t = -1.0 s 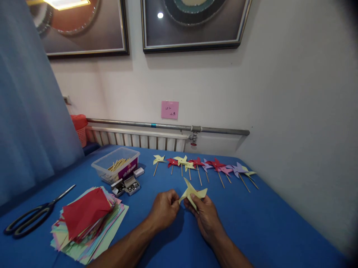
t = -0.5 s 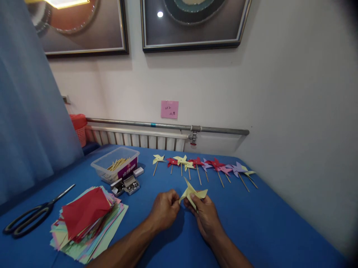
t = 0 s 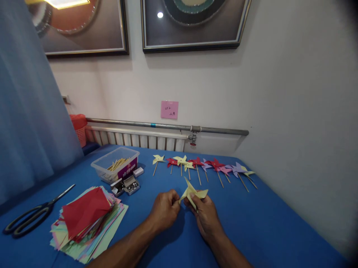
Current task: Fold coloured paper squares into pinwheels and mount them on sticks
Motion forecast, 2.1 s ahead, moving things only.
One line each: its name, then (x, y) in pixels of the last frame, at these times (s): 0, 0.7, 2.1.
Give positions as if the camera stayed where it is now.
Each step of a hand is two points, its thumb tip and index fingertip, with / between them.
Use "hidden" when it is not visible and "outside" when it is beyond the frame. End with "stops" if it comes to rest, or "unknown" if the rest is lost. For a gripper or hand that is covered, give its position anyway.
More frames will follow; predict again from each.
yellow paper pinwheel on a stick: (192, 193) (178, 177) (197, 180)
left hand: (178, 201)/(178, 205) (178, 193)/(170, 197) (178, 203)/(180, 208)
right hand: (189, 192)/(193, 192) (194, 186)/(193, 191) (182, 197)/(184, 204)

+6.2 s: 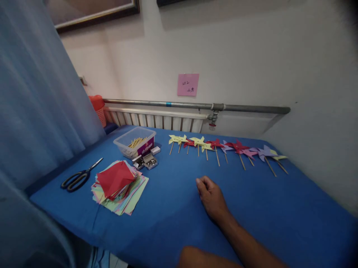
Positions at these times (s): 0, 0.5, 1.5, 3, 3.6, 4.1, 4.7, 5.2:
red paper square: (115, 177) (115, 177) (123, 162) (204, 174) (206, 175) (208, 177) (210, 174) (205, 174)
right hand: (199, 177)/(203, 188) (199, 177)/(203, 189) (197, 177)/(203, 188) (205, 170)/(200, 170) (207, 169)/(200, 171) unknown

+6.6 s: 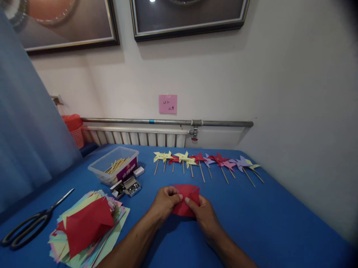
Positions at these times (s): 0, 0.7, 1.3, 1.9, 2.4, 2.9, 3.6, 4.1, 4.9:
red paper square: (186, 199) (186, 204) (184, 204) (185, 208) (184, 209) (185, 210) (186, 208) (188, 205) (180, 199)
left hand: (186, 195)/(178, 197) (186, 198)/(178, 200) (182, 198)/(176, 198) (183, 204)/(178, 203) (182, 205)/(179, 203) (184, 206)/(182, 204) (190, 201)/(181, 202) (189, 201)/(183, 202) (181, 193)/(176, 194)
right hand: (184, 196)/(182, 196) (188, 192)/(191, 193) (195, 189)/(182, 189) (190, 190)/(185, 197) (190, 197)/(184, 201) (189, 199)/(185, 190) (189, 197)/(187, 194) (191, 194)/(190, 193) (196, 191)/(192, 181)

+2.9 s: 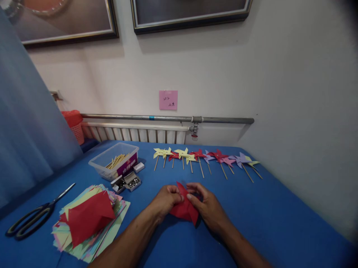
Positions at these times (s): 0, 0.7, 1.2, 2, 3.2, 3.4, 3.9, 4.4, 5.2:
red paper square: (185, 203) (186, 202) (187, 199) (180, 193) (179, 195) (179, 196) (182, 197) (180, 197) (175, 189)
left hand: (183, 199)/(181, 198) (189, 195)/(181, 196) (188, 195)/(183, 196) (180, 187)/(176, 188) (183, 192)/(176, 192) (183, 194)/(178, 193) (184, 190)/(179, 194) (185, 191)/(179, 191) (175, 179)/(167, 187)
right hand: (188, 194)/(185, 185) (188, 191)/(187, 188) (190, 189)/(189, 187) (195, 185)/(191, 176) (186, 191)/(186, 197) (184, 191)/(186, 197) (186, 190)/(188, 190) (185, 192)/(184, 184) (179, 199)/(175, 188)

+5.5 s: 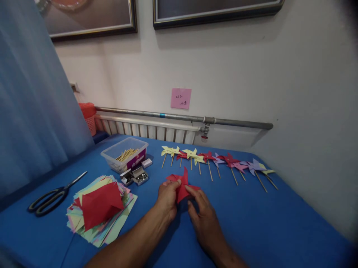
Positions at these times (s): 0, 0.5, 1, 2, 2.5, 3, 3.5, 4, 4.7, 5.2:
red paper square: (182, 187) (188, 185) (191, 187) (192, 191) (196, 193) stops
left hand: (183, 179)/(174, 185) (191, 183)/(184, 187) (196, 186)/(191, 188) (197, 192)/(194, 191) (193, 192)/(191, 192) (195, 193)/(191, 194) (151, 172)/(153, 174) (141, 174)/(141, 176) (142, 172)/(141, 175) (142, 171)/(145, 171)
right hand: (188, 201)/(183, 187) (192, 191)/(188, 193) (194, 189)/(193, 195) (194, 192)/(196, 193) (195, 193)/(198, 184) (194, 192)/(196, 191) (197, 189)/(199, 190) stops

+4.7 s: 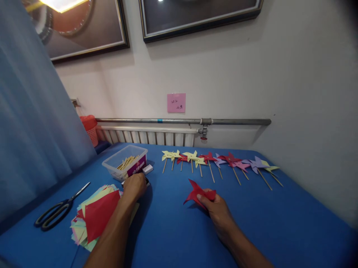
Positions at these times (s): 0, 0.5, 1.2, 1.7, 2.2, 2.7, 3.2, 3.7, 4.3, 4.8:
left hand: (143, 179)/(143, 182) (143, 177)/(146, 178) (188, 196)/(196, 201) (187, 196)/(193, 200) (187, 199)/(191, 203) (188, 200)/(194, 204) (191, 198)/(195, 200) (195, 196)/(193, 199) (193, 195)/(192, 197) (190, 194)/(191, 198)
right hand: (197, 193)/(199, 194) (197, 193)/(199, 195) (196, 194)/(196, 194) (191, 198)/(193, 198) (191, 199)/(192, 198) (192, 196)/(192, 197) (195, 193)/(196, 192) (194, 194)/(192, 194) stops

